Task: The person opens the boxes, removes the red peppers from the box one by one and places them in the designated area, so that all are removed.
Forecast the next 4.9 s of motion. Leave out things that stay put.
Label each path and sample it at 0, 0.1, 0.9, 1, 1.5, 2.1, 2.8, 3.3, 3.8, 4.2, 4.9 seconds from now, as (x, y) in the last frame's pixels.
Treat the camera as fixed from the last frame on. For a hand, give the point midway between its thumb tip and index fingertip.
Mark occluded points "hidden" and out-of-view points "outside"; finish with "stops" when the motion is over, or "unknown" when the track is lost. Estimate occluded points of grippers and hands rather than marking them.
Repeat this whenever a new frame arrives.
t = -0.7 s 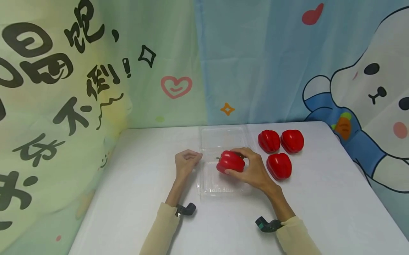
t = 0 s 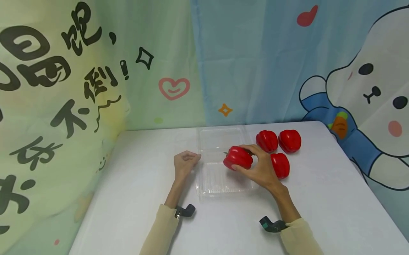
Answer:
red bell pepper: (238, 158) (240, 158) (246, 156) (248, 156) (255, 154) (264, 152) (285, 150) (297, 152) (303, 157) (304, 161) (303, 166)
right hand: (241, 157) (242, 156) (250, 154) (251, 153) (258, 152) (268, 150) (289, 145) (303, 147) (308, 151) (309, 155) (308, 161)

